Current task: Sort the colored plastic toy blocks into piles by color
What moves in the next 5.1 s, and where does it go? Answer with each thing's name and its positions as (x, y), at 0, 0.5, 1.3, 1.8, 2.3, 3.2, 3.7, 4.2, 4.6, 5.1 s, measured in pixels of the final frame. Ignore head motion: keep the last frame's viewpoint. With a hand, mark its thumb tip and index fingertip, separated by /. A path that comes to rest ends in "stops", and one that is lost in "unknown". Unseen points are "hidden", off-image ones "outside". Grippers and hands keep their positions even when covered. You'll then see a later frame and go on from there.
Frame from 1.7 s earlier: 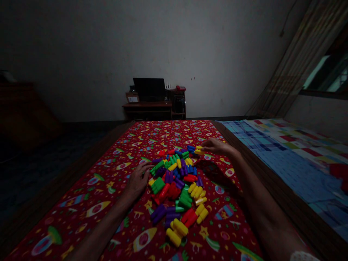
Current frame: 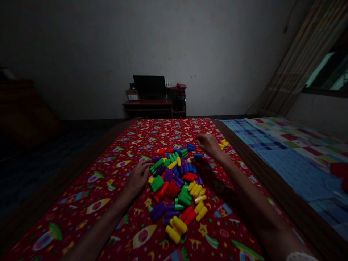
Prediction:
yellow plastic block: (178, 161) (175, 156) (216, 140) (216, 140) (216, 140) hidden hidden hidden hidden hidden
yellow plastic block: hidden hidden hidden hidden hidden hidden (162, 161) (205, 141) stops
purple plastic block: (156, 159) (156, 159) (156, 159) (156, 159) (159, 165) (149, 158) (154, 162) stops
left hand: (149, 168)/(154, 167) (149, 168)/(154, 166) (149, 168)/(154, 166) (146, 166)/(152, 163) (162, 171)/(159, 160) (148, 164)/(146, 159) (145, 166)/(148, 161) stops
right hand: (197, 142)/(195, 143) (178, 157)/(178, 159) (175, 164)/(176, 162) (171, 166)/(172, 157) (165, 168)/(162, 160) (199, 138)/(195, 137) (164, 166)/(159, 165) (202, 142)/(200, 138) (209, 143)/(207, 143) (195, 177)/(190, 173)

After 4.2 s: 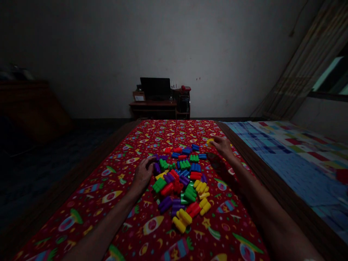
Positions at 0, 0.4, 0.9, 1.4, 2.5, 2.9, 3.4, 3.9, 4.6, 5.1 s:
yellow plastic block: (198, 186) (198, 186) (198, 186) (202, 179) hidden hidden hidden hidden hidden hidden
yellow plastic block: (204, 190) (204, 190) (204, 190) (204, 190) (203, 197) (225, 151) (230, 157) stops
yellow plastic block: (204, 206) (204, 206) (204, 206) (204, 206) (204, 206) (204, 206) (206, 215) (228, 142) hidden hidden
yellow plastic block: (162, 175) (162, 175) (162, 175) (162, 175) (162, 175) (162, 175) (162, 175) (162, 175) (183, 159) (196, 149)
right hand: (207, 143)/(205, 139) (214, 143)/(211, 144) (199, 175)/(195, 171) (207, 184)/(200, 176) (206, 207)/(206, 206) (226, 153)/(226, 153) (211, 226)/(205, 214) (224, 144)/(224, 139) (159, 178)/(160, 180) (197, 150)/(200, 153)

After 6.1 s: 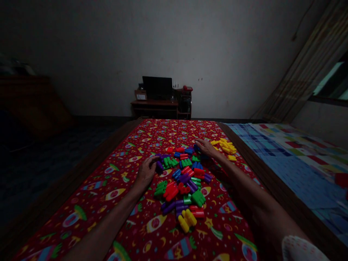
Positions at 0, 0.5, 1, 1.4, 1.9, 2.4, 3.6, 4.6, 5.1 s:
purple plastic block: (207, 178) (207, 178) (207, 178) (208, 180) (199, 146) stops
purple plastic block: hidden hidden hidden (182, 160) (182, 160) (183, 158) (199, 151) stops
heap of multicolored plastic blocks: (182, 181) (180, 181) (180, 189) stops
left hand: (156, 163)/(160, 159) (151, 159)/(153, 152) (156, 160)/(160, 155) stops
right hand: (196, 142)/(194, 145) (177, 140)/(174, 148) (176, 155)/(172, 157) (210, 185)/(204, 181) (199, 148)/(198, 145) (183, 156)/(183, 160) (226, 138)/(223, 137) (235, 139)/(234, 143) (231, 140)/(231, 142)

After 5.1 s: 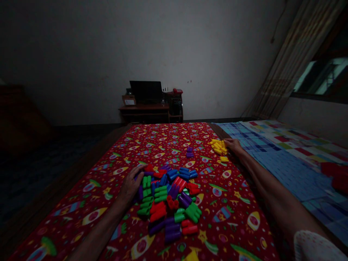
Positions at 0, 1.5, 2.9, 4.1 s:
right hand: (222, 140)/(222, 143) (226, 152)/(224, 152) (229, 138)/(226, 138) (167, 169)/(163, 168)

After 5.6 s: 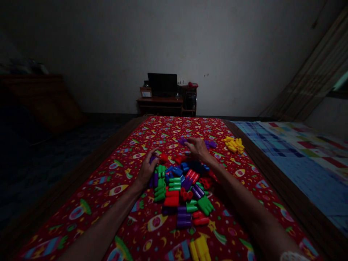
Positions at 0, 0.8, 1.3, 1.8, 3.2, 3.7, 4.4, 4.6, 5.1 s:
large yellow plastic block: (200, 249) (200, 249) (200, 249) (200, 249) (200, 249) (200, 249) (174, 197) (169, 187) (162, 172)
purple plastic block: (183, 141) (202, 140) hidden hidden hidden hidden hidden hidden hidden
purple plastic block: (153, 159) (165, 164) (202, 141) (203, 142) hidden hidden hidden hidden hidden
purple plastic block: (154, 180) (154, 180) (154, 180) (154, 180) (160, 177) (198, 140) hidden hidden hidden
purple plastic block: (198, 191) (198, 191) (198, 191) (198, 191) (198, 191) (198, 191) (187, 163) (185, 163) (203, 141)
heap of multicolored plastic blocks: (182, 188) (182, 188) (182, 188) (182, 188) (182, 188) (187, 189) (177, 174) (176, 171) (179, 170)
left hand: (158, 158)/(159, 149) (170, 165)/(162, 145) (161, 159)/(156, 144) unknown
right hand: (185, 143)/(183, 142) (169, 161)/(166, 160) (201, 140)/(199, 138) (170, 165)/(165, 166) (187, 147)/(185, 147) (197, 143)/(196, 144) (188, 156)/(186, 157) (186, 168)/(181, 164) (206, 142)/(206, 144)

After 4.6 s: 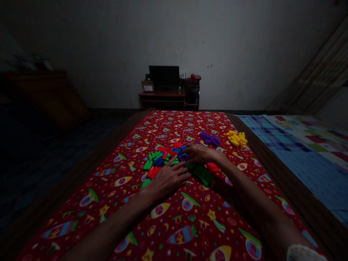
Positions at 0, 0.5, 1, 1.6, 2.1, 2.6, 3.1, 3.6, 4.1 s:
large yellow plastic block: (172, 183) (163, 165) stops
purple plastic block: (185, 156) (205, 135) (205, 135) hidden hidden hidden hidden hidden hidden
purple plastic block: hidden hidden hidden (174, 148) (182, 142) (202, 135) stops
purple plastic block: hidden hidden hidden hidden hidden (199, 161) (199, 161) (197, 161) (212, 136)
left hand: (186, 182)/(191, 179) (166, 156)/(168, 154) (163, 154)/(167, 151) stops
right hand: (187, 162)/(182, 157) (208, 136)/(208, 138) (180, 154)/(178, 154) (175, 158)/(171, 152) (185, 146)/(182, 141) (205, 136)/(203, 135) (208, 133)/(207, 128) (197, 164)/(197, 160) (210, 139)/(209, 138)

